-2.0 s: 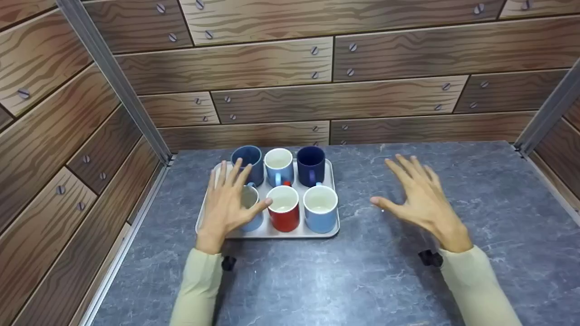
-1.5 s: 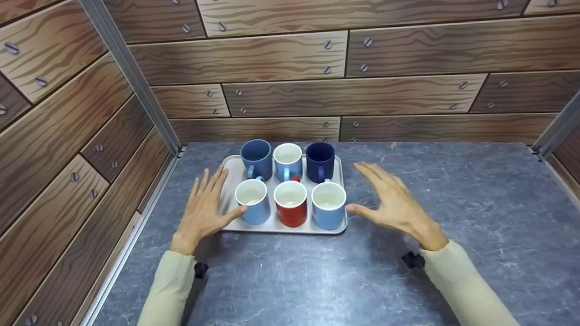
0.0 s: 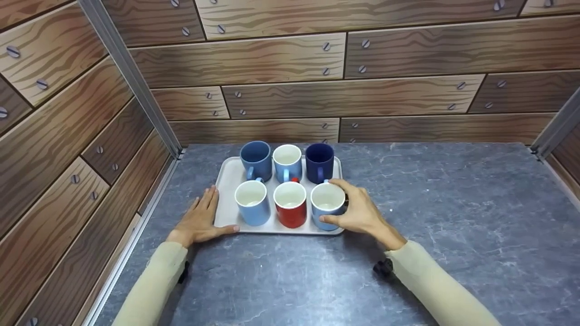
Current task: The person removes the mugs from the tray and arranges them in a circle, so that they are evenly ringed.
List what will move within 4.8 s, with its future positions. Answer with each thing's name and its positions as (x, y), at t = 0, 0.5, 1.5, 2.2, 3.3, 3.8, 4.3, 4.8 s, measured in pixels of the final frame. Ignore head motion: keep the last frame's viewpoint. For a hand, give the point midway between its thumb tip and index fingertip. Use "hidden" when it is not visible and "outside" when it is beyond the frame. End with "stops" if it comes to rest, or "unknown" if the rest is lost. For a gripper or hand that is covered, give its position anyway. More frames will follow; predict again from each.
light blue mug with white interior: (327, 206) (332, 201) (402, 177) (441, 184) (446, 191) stops
right hand: (331, 203) (336, 198) (405, 175) (445, 180) (450, 186) (424, 171) (363, 180) (320, 190)

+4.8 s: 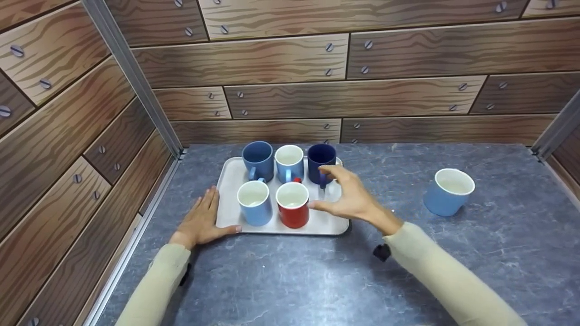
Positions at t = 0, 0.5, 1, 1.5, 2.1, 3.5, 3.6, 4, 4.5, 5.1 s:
red mug with white interior: (293, 205) (292, 205) (293, 205) (295, 203) (307, 199) (376, 213) (384, 216) (415, 218) (455, 223) (497, 217)
right hand: (323, 191) (300, 201) (295, 203) (297, 200) (309, 196) (377, 208) (384, 210) (415, 213) (456, 217) (496, 210)

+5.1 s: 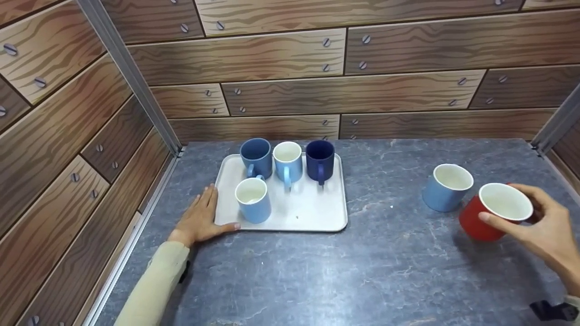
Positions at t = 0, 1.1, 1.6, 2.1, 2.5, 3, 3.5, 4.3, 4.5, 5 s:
red mug with white interior: (495, 212) (486, 205) stops
right hand: (495, 205) (489, 200) (488, 200) (489, 200) (501, 197) (462, 181) (385, 178) (302, 181) (289, 185) (263, 197)

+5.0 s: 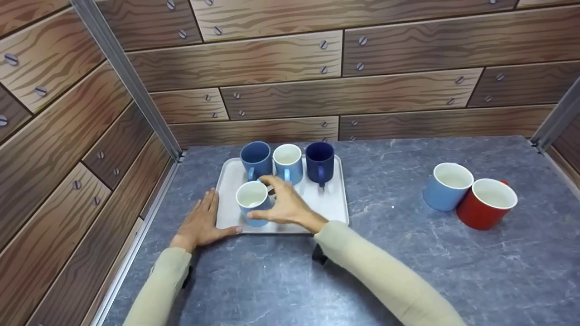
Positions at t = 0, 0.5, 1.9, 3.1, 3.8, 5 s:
light blue mug with white interior: (254, 204) (254, 203) (287, 209) (362, 217) (413, 227) (486, 237)
right hand: (264, 200) (260, 202) (291, 207) (364, 213) (414, 224) (489, 234)

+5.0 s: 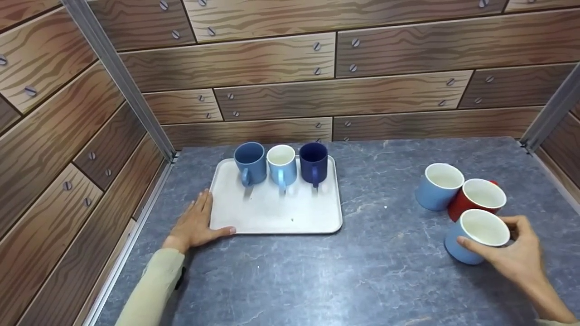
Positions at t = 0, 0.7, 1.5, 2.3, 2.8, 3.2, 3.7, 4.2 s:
right hand: (479, 233) (480, 230) (484, 226) (386, 189) (340, 179) (325, 180) (320, 181) (325, 178)

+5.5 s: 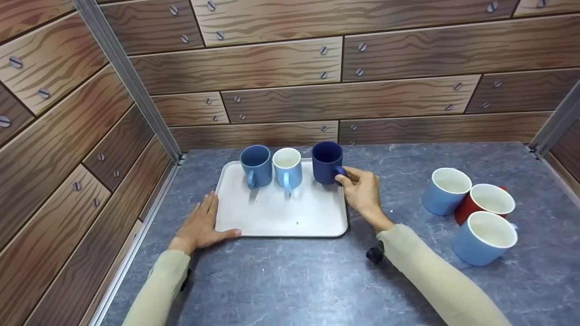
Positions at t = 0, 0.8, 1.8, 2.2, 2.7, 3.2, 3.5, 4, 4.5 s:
dark navy mug: (327, 162) (361, 164) (400, 187) (405, 192) (411, 195) stops
right hand: (345, 175) (379, 179) (418, 202) (420, 208) (422, 212) (423, 212) (425, 216) (432, 214) (438, 219)

